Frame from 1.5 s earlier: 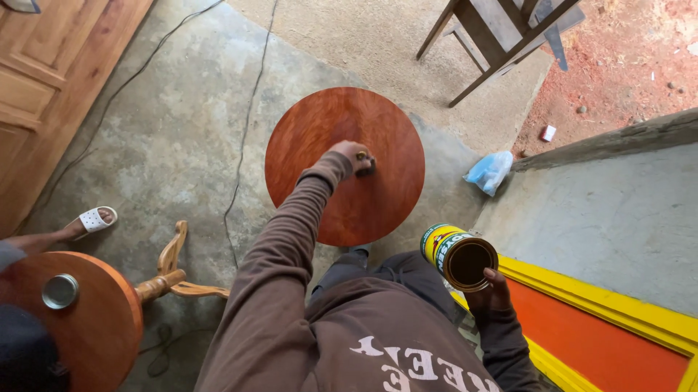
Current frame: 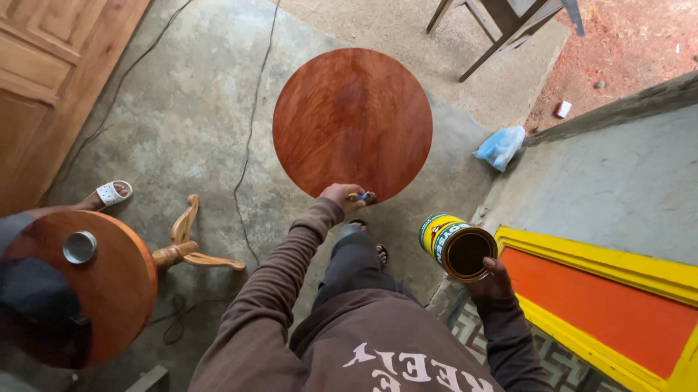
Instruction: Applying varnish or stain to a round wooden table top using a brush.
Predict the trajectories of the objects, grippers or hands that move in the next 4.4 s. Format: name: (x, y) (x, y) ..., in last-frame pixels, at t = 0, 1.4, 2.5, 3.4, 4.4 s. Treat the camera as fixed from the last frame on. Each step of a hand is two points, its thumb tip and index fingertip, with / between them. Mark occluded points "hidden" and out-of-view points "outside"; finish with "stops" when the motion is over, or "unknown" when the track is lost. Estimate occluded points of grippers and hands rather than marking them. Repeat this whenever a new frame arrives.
paintbrush with blue and yellow handle: (361, 197) (391, 147) (376, 165) (375, 203) (372, 236)
open yellow varnish can: (458, 247) (435, 240) (414, 247) (408, 245) (406, 240)
left hand: (363, 205)/(362, 195) (394, 150)/(395, 144) (382, 169)/(379, 165) (380, 208)/(377, 203) (376, 246)/(370, 241)
right hand: (487, 258)/(468, 237) (450, 251)/(448, 232) (426, 253)/(420, 243) (419, 251)/(414, 241) (417, 246)/(412, 236)

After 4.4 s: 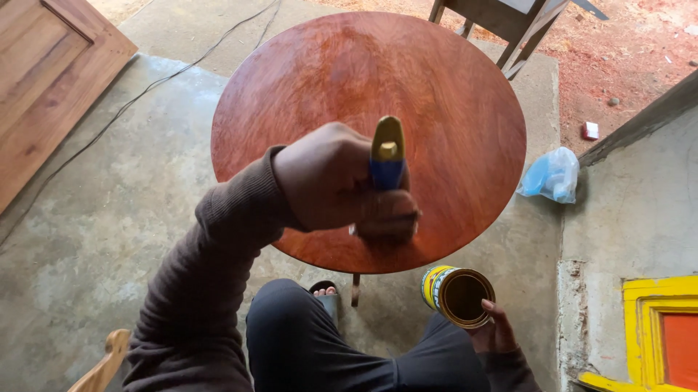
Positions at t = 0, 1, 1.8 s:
paintbrush with blue and yellow handle: (387, 180) (335, 213) (307, 179)
left hand: (406, 208)/(384, 207) (353, 236)/(350, 228) (324, 182)/(324, 182)

